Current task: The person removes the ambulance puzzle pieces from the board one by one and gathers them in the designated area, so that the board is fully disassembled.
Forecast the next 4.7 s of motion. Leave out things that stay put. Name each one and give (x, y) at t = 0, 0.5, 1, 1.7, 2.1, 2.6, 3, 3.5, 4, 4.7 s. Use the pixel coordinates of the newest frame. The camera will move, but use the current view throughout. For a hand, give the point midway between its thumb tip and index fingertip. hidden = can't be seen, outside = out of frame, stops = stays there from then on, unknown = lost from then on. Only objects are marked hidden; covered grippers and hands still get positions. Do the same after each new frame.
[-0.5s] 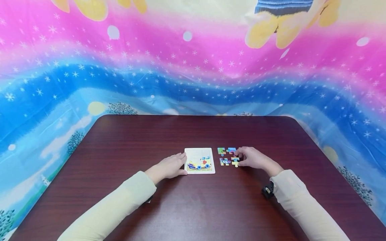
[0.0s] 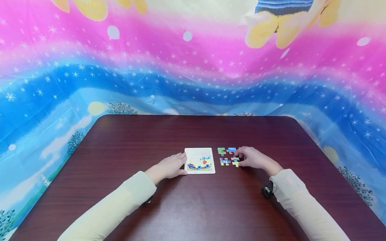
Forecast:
puzzle piece with blue windows and red mark: (206, 159) (206, 159) (206, 159) (206, 159) (205, 159) (206, 160) (206, 160) (206, 159) (206, 157) (223, 152)
right hand: (239, 161) (239, 159) (228, 155) (211, 159) (208, 162) (208, 162) (208, 162) (208, 161) (209, 158) (227, 153)

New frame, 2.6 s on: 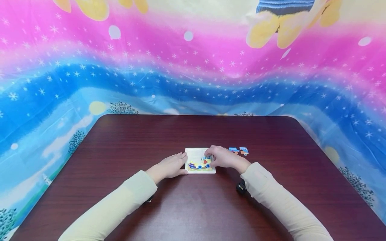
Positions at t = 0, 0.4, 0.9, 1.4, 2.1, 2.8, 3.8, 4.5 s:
puzzle piece with blue windows and red mark: (206, 159) (206, 159) (207, 159) (207, 157) (224, 151) (244, 156) (247, 160) (247, 160)
right hand: (209, 162) (209, 161) (209, 161) (210, 158) (228, 153) (248, 158) (251, 161) (244, 155)

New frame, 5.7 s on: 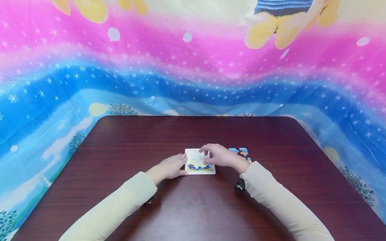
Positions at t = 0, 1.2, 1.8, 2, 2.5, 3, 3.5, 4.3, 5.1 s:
yellow corner puzzle piece with dark blue stripe: (192, 167) (192, 167) (192, 167) (192, 167) (192, 167) (195, 165) (209, 163) (227, 169) (228, 174)
right hand: (203, 158) (194, 168) (194, 168) (194, 168) (195, 168) (197, 166) (211, 164) (229, 170) (230, 175)

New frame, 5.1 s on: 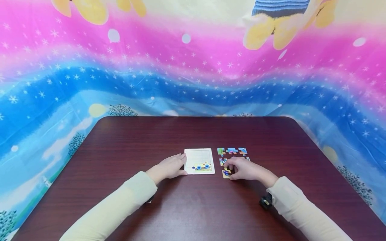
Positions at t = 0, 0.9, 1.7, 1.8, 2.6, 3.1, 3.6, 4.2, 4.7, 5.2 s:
yellow edge puzzle piece with blue wheel: (198, 168) (198, 168) (198, 168) (198, 168) (199, 168) (199, 167) (199, 166) (203, 164) (214, 162) (229, 165)
right hand: (229, 175) (224, 169) (203, 168) (202, 169) (201, 169) (201, 169) (202, 168) (204, 166) (216, 163) (231, 167)

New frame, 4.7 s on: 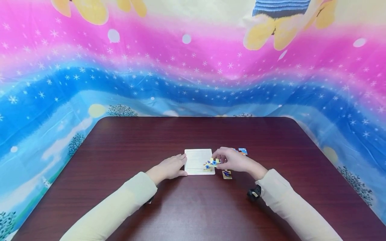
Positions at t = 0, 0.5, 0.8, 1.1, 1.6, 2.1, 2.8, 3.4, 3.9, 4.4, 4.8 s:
yellow edge puzzle piece with blue wheel: (214, 163) (230, 166) (236, 169) (239, 173) stops
right hand: (216, 164) (231, 167) (238, 170) (241, 173) (241, 175) (241, 174) (227, 166) (212, 167) (209, 170) stops

